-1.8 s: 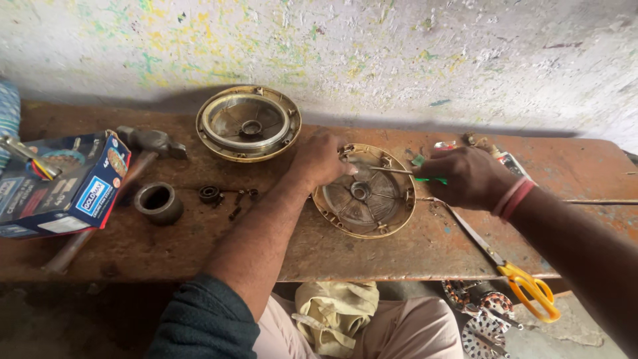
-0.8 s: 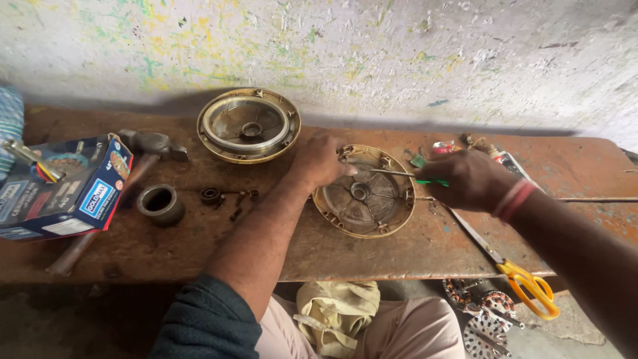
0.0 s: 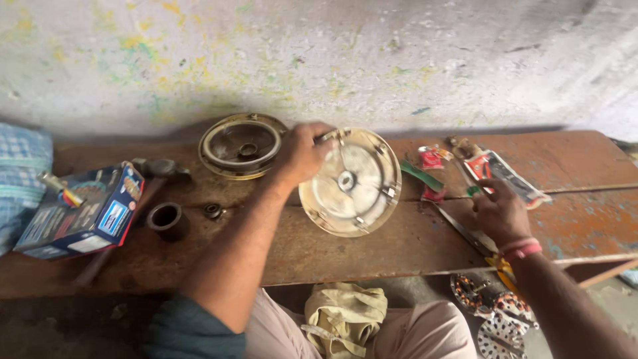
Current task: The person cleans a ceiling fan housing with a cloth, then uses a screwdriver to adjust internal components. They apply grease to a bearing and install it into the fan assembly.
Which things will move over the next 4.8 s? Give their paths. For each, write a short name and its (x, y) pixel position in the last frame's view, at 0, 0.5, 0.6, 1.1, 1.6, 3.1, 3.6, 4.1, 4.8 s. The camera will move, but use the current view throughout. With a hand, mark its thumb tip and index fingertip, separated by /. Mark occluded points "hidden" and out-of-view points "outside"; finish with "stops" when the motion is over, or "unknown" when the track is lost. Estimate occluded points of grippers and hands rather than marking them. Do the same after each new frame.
shallow gold fan cover with ribs: (350, 182) (368, 149) (367, 148) (344, 185) (348, 189) (348, 189) (348, 189) (348, 189) (334, 184)
green-handled screwdriver: (471, 187) (468, 188) (469, 190) (473, 188) (357, 261) (472, 196) (471, 204) (470, 211) (470, 211)
pale yellow cloth: (343, 317) (343, 317) (343, 317) (343, 317) (343, 317) (343, 317) (343, 317) (343, 317) (368, 282)
left hand: (335, 142)/(337, 133) (361, 140)/(364, 133) (354, 134)/(356, 127) (310, 169)/(302, 172) (331, 208)/(335, 213) (251, 242)/(248, 224) (275, 249)/(266, 219) (303, 227)/(293, 216) (303, 172)/(290, 168)
right hand: (475, 193)/(479, 180) (475, 191)/(472, 186) (471, 192)/(472, 186) (468, 190)/(466, 186) (363, 277)/(357, 258) (477, 204)/(470, 183) (447, 204)/(456, 188) (358, 332)/(361, 310) (408, 166)/(407, 152)

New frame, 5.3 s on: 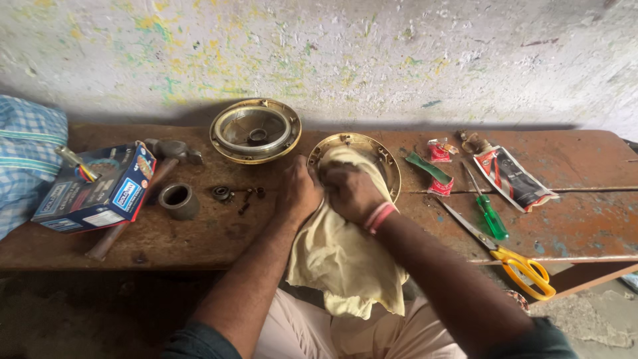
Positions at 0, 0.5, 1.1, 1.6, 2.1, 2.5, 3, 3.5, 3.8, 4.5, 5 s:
shallow gold fan cover with ribs: (356, 168) (356, 166) (353, 176) (355, 173) (356, 173) (358, 175) (355, 176) (354, 173) (355, 175) (353, 175) (345, 176)
pale yellow cloth: (347, 244) (354, 238) (361, 275) (368, 320) (380, 316) stops
small red plastic packet: (441, 151) (441, 151) (441, 151) (441, 151) (441, 151) (441, 151) (457, 147) (466, 151) (451, 160) stops
red and clear bearing wrapper: (441, 186) (441, 186) (441, 186) (441, 186) (441, 186) (441, 186) (441, 186) (441, 186) (437, 185) (459, 176) (453, 174)
left hand: (313, 169)/(308, 167) (308, 164)/(308, 166) (311, 171)/(308, 166) (315, 169)/(311, 164) (317, 167)/(310, 162) (321, 160)/(311, 161) (317, 161)/(306, 163) (318, 162)/(308, 163) (321, 161)/(310, 162) (311, 162)/(308, 157) (302, 161)/(298, 165)
right hand: (330, 185)/(322, 181) (337, 169)/(334, 155) (381, 238)/(378, 239) (385, 325)/(388, 321) (400, 324)/(401, 316) (434, 143)/(455, 130) (457, 138)/(454, 139) (457, 153)/(469, 149) (440, 182)/(465, 173) (479, 166)/(482, 157) (446, 185)/(461, 167)

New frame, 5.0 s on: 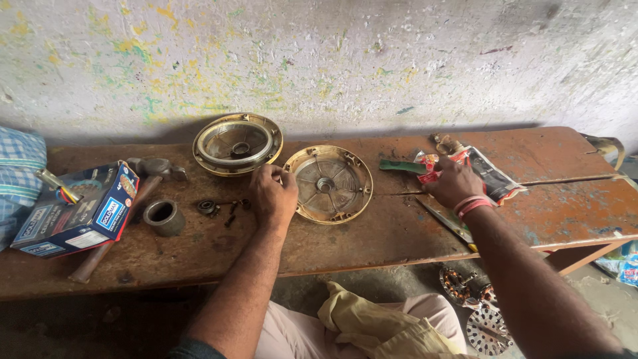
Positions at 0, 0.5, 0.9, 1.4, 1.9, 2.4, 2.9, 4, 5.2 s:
red and clear bearing wrapper: (430, 177) (359, 160) (333, 128) (333, 130) (332, 146) (334, 141) hidden (333, 145) hidden
shiny steel ball bearing: hidden hidden (333, 132) (332, 141) (331, 151) hidden hidden (327, 143) (357, 124)
left hand: (284, 172)/(281, 177) (325, 162)/(322, 161) (330, 131)/(331, 130) (331, 139)/(331, 126) (332, 133)/(332, 140) (332, 135)/(329, 140) (329, 138)/(327, 145) (327, 131)/(328, 135) (270, 167)/(256, 174)
right hand: (423, 187)/(436, 169) (365, 168)/(368, 161) (349, 133)/(351, 113) (343, 140)/(344, 129) (344, 140)/(346, 132) (335, 144)/(336, 148) (334, 149)/(339, 155) (325, 151)/(328, 148) (362, 123)/(362, 125)

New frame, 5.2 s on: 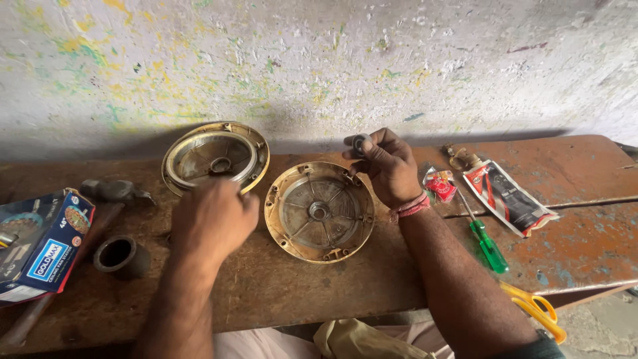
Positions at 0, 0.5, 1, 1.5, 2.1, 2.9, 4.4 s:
pale yellow cloth: (364, 341) (364, 341) (364, 341) (364, 341) (364, 341) (364, 341) (343, 295)
shiny steel ball bearing: (362, 145) (338, 158) (333, 161) (322, 154) (321, 158) (321, 153) (347, 171)
left hand: (254, 200)/(238, 208) (335, 154)/(323, 134) (335, 162)/(325, 129) (324, 153)/(294, 114) (324, 155)/(296, 117) (319, 152)/(321, 135) (344, 175)/(350, 164)
right hand: (368, 143)/(368, 146) (329, 174)/(346, 146) (331, 176)/(339, 130) (375, 142)/(367, 123) (370, 159)/(350, 144) (407, 311)/(405, 309) (354, 214)/(345, 203)

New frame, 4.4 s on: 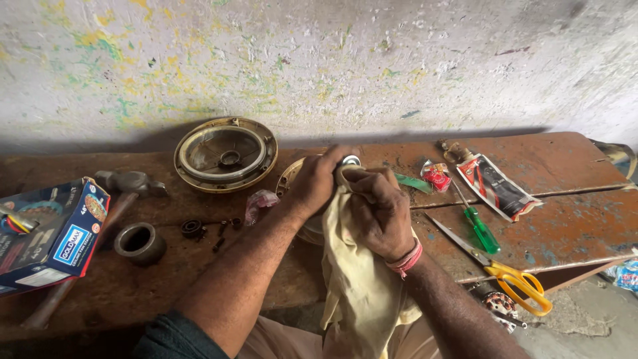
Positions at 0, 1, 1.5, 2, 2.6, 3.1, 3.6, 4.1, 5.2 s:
shallow gold fan cover with ribs: (314, 204) (314, 204) (314, 204) (314, 204) (314, 204) (314, 204) (314, 204) (329, 202) (345, 171)
green-handled screwdriver: (473, 216) (473, 216) (473, 216) (473, 216) (462, 254) (328, 230) (331, 256) (387, 180) (403, 251)
pale yellow cloth: (364, 264) (363, 261) (384, 338) outside stops
shiny steel ball bearing: (351, 162) (339, 156) (332, 153) (325, 152) (321, 153) (316, 146) (311, 145) (298, 140) (343, 239)
left hand: (348, 166)/(354, 155) (352, 164)/(364, 161) (344, 167)/(345, 143) (331, 157)/(335, 140) (329, 153)/(336, 141) (314, 141)/(323, 127) (311, 140)/(322, 124) (307, 137)/(313, 124) (349, 242)/(345, 229)
right hand: (365, 197)/(357, 186) (365, 159)/(375, 158) outside/(439, 344) (450, 266)/(452, 258) (460, 233)/(456, 212) (327, 264)/(323, 220) (332, 260)/(323, 237) (370, 198)/(389, 189) (410, 275)/(400, 240)

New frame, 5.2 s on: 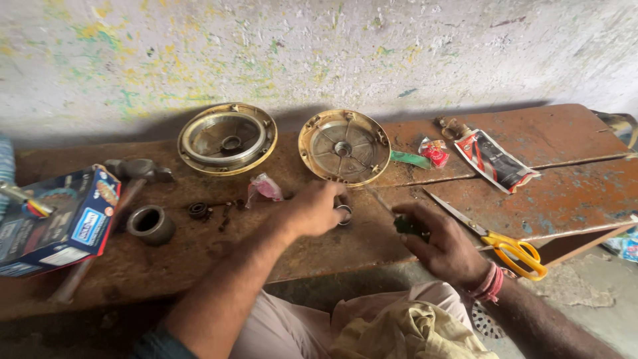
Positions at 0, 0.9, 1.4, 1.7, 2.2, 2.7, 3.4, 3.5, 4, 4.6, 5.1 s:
green-handled screwdriver: (401, 222) (401, 226) (394, 220) (390, 215) (370, 184) (376, 199) (391, 222) (390, 223) (390, 230) (391, 226) (388, 224)
left hand: (349, 216)/(345, 204) (347, 226)/(326, 204) (348, 226)/(330, 211) (349, 225)/(330, 211) (345, 225)/(326, 212) (347, 225)/(328, 214) (347, 225)/(330, 216) (347, 225)/(329, 218) (347, 225)/(329, 217) stops
right hand: (407, 243)/(397, 211) (408, 238)/(399, 217) (403, 226)/(390, 213) (399, 219)/(389, 213) (372, 179)/(370, 182) (382, 195)/(382, 200) (403, 239)/(382, 223) (402, 242)/(382, 225) (401, 253)/(385, 232) (396, 232)/(391, 223) (395, 238)/(387, 228)

